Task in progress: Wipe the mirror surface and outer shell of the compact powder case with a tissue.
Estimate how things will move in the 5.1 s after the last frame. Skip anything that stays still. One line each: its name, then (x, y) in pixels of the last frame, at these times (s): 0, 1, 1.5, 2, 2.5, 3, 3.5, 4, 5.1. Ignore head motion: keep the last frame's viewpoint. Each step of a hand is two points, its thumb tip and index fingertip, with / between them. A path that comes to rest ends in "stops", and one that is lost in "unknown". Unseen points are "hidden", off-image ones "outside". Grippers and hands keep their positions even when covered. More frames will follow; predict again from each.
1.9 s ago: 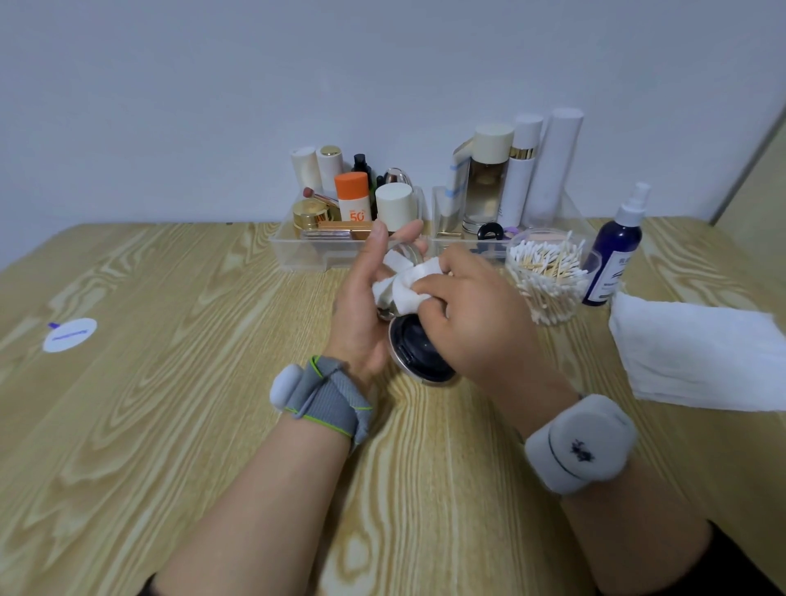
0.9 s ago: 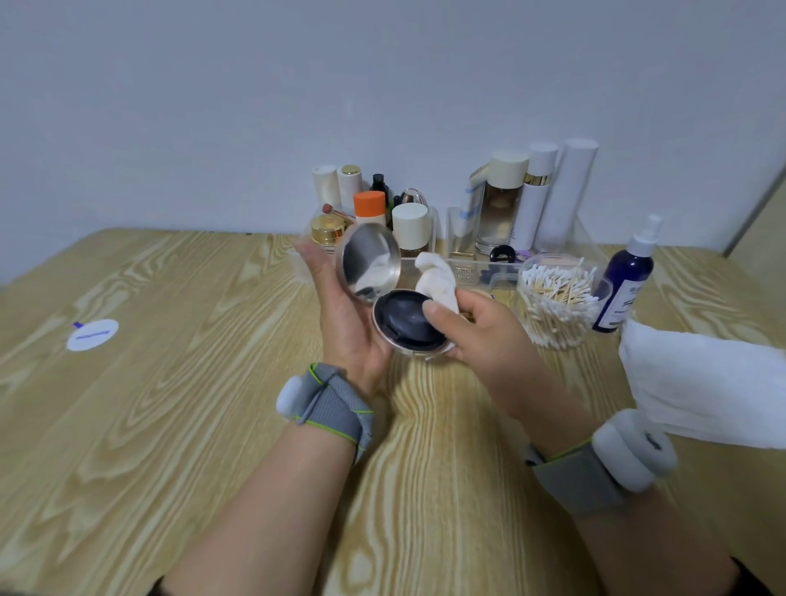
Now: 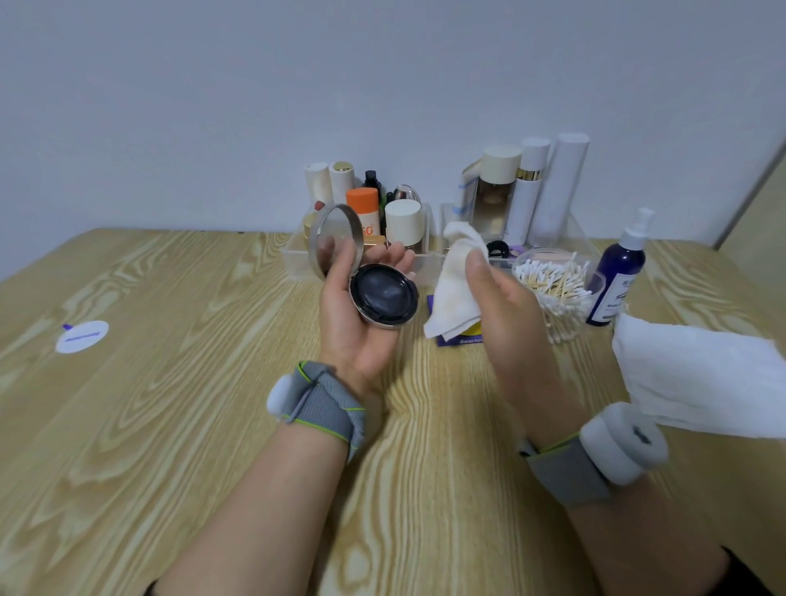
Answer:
round silver and black powder compact: (381, 292) (403, 312) (404, 312) (403, 315) (403, 313) (408, 322) (405, 321) (404, 310) (393, 305)
crumpled white tissue: (456, 285) (425, 288) (427, 289) (425, 290) (410, 310) (419, 295) (405, 300) (423, 282) (409, 309)
left hand: (356, 242)/(387, 254) (400, 244)/(453, 273) (401, 246)/(444, 272) (402, 244)/(451, 278) (387, 246)/(431, 277) (393, 253)/(451, 287) (384, 242)/(427, 265) (389, 242)/(442, 267) (380, 246)/(415, 265)
right hand: (475, 252)/(455, 294) (423, 303)/(409, 278) (427, 300)/(411, 278) (426, 304)/(410, 278) (417, 317)/(401, 310) (431, 312)/(406, 289) (424, 319)/(394, 301) (433, 311)/(410, 275) (417, 324)/(393, 316)

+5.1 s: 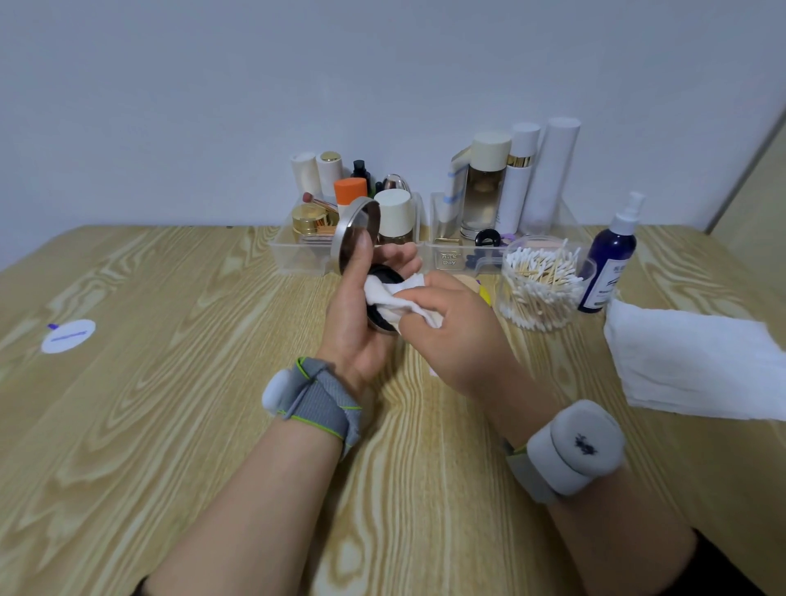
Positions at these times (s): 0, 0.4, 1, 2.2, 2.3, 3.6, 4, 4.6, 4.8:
crumpled white tissue: (398, 300) (406, 283) (408, 281) (401, 283) (400, 282) (403, 277) (409, 276) (400, 300) (397, 302)
left hand: (367, 237)/(402, 255) (363, 232)/(398, 251) (363, 233)/(404, 248) (359, 225)/(398, 248) (357, 225)/(395, 249) (383, 228)/(418, 250) (376, 235)/(411, 242) (365, 234)/(400, 240) (371, 234)/(407, 246)
right hand: (406, 315)/(381, 308) (419, 303)/(396, 293) (419, 302)/(393, 285) (408, 297)/(383, 277) (408, 297)/(383, 277) (414, 296)/(393, 266) (421, 299)/(400, 284) (418, 309)/(393, 306) (410, 310)/(387, 307)

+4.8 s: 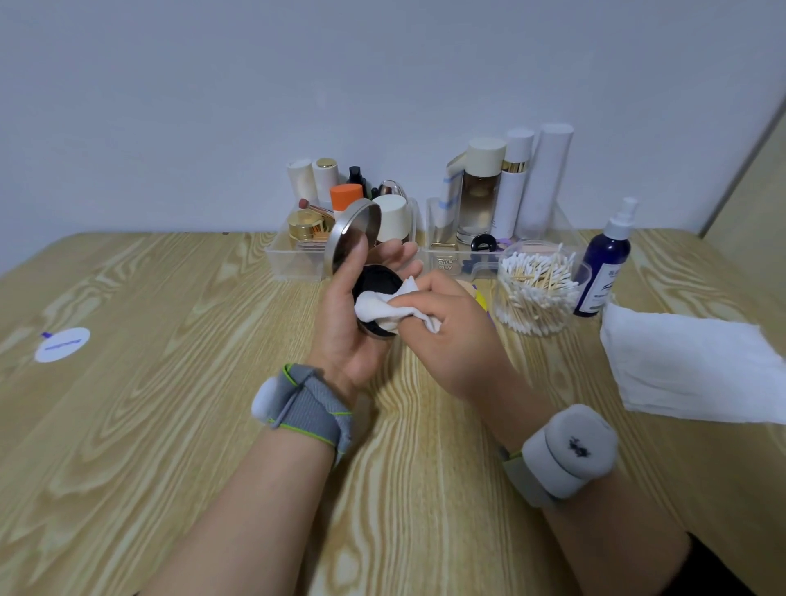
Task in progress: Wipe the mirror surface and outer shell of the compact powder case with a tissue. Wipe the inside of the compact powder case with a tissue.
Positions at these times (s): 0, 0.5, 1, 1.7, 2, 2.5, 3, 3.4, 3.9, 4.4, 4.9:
round silver and black powder compact: (377, 294) (382, 306) (380, 312) (369, 294) (369, 292) (381, 296) (383, 297) (366, 286) (346, 288) (342, 258) (346, 259)
crumpled white tissue: (393, 308) (404, 285) (392, 290) (401, 298) (454, 274) (438, 284) (429, 290) (415, 279) (370, 356) (387, 338) (417, 302)
left hand: (367, 240)/(403, 252) (371, 242)/(409, 257) (372, 243)/(412, 259) (355, 237)/(389, 235) (337, 231)/(377, 236) (359, 236)/(394, 246) (362, 236)/(400, 249) (330, 230)/(362, 254) (327, 232)/(354, 251) (310, 226)/(372, 231) (327, 227)/(376, 238)
right hand: (407, 316)/(383, 313) (417, 303)/(394, 284) (400, 310)/(374, 283) (416, 304)/(420, 324) (441, 268)/(440, 277) (427, 275)/(431, 279) (409, 293)/(425, 283) (397, 295)/(426, 285) (382, 347)/(374, 337) (400, 346)/(386, 321) (421, 282)/(415, 303)

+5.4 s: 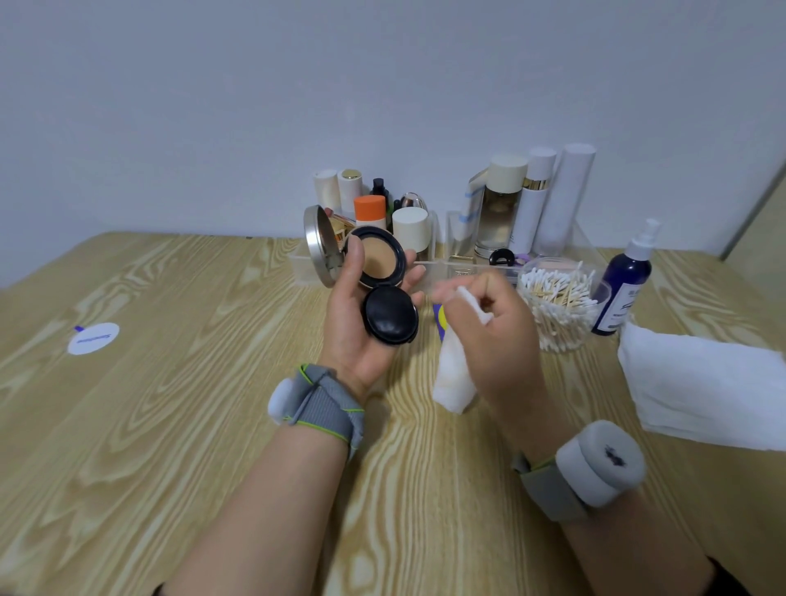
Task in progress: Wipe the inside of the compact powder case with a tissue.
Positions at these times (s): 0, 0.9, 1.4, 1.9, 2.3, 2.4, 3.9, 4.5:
round silver and black powder compact: (375, 268) (389, 271) (391, 267) (384, 267) (390, 268) stops
crumpled white tissue: (454, 358) (408, 318) (432, 316) (410, 331) (424, 318) stops
left hand: (359, 240)/(403, 247) (374, 243)/(430, 266) (378, 241)/(438, 258) (355, 240)/(430, 261) (364, 239)/(436, 260) (366, 239)/(436, 261) (376, 244)/(445, 271) (366, 243)/(440, 264)
right hand: (447, 295)/(463, 318) (413, 328)/(387, 302) (428, 316)/(415, 285) (397, 328)/(381, 317) (412, 310)/(399, 292) (413, 313)/(401, 295) (414, 319)/(397, 297) (418, 318)/(405, 288)

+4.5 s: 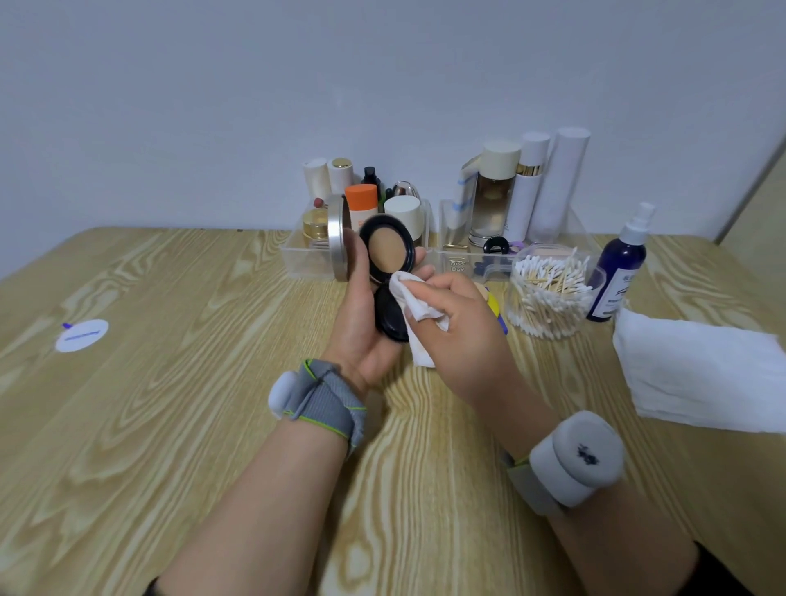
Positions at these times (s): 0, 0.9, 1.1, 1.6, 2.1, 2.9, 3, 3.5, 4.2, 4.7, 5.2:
round silver and black powder compact: (386, 258) (379, 256) (371, 255) (380, 258) (389, 263) (369, 257) (370, 259) (363, 256) (354, 255) (357, 253) (363, 254)
crumpled white tissue: (418, 307) (427, 307) (426, 309) (406, 315) (405, 312) (413, 321) (404, 320) (428, 302) (401, 320) (403, 320) (411, 311)
left hand: (356, 232)/(433, 253) (343, 228)/(425, 247) (335, 232)/(414, 241) (345, 231)/(427, 255) (352, 230)/(434, 261) (331, 225)/(406, 248) (332, 228)/(413, 254) (320, 234)/(409, 243) (308, 233)/(400, 241) (310, 232)/(409, 242) (318, 235)/(416, 246)
right hand: (412, 307)/(398, 278) (425, 308)/(410, 279) (421, 309)/(407, 287) (396, 315)/(379, 303) (399, 315)/(378, 302) (407, 317)/(384, 316) (399, 322)/(378, 315) (424, 304)/(403, 291) (393, 317)/(377, 309) (397, 318)/(376, 310) (404, 308)/(385, 298)

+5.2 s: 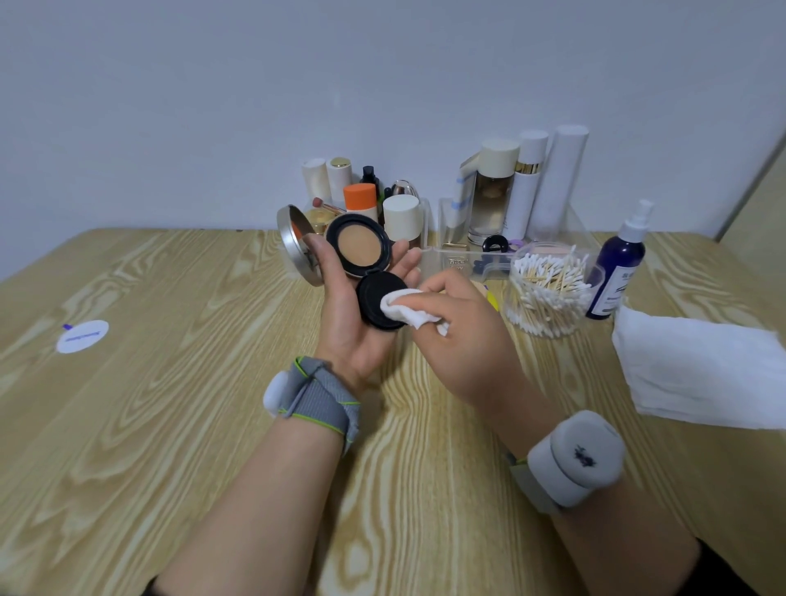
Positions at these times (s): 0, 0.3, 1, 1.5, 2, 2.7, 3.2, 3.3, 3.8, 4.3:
round silver and black powder compact: (360, 253) (375, 255) (360, 249) (359, 251) (378, 251) (359, 250) (357, 252) (358, 254) (357, 253) (378, 264)
crumpled white tissue: (409, 310) (398, 306) (423, 301) (396, 315) (417, 296) (407, 325) (445, 306) (445, 308) (466, 318) (470, 308)
left hand: (315, 234)/(413, 245) (334, 231)/(428, 255) (318, 237)/(406, 239) (323, 233)/(410, 246) (344, 233)/(429, 247) (313, 229)/(389, 232) (346, 227)/(374, 230) (350, 226)/(374, 225) (365, 256)/(386, 243) (392, 283)/(404, 252)
right hand: (401, 306)/(382, 297) (397, 311)/(376, 290) (428, 308)/(406, 293) (402, 326)/(373, 303) (421, 306)/(398, 267) (406, 327)/(383, 319) (443, 270)/(428, 279) (443, 272)/(432, 278) (451, 260)/(465, 286) (451, 268)/(458, 265)

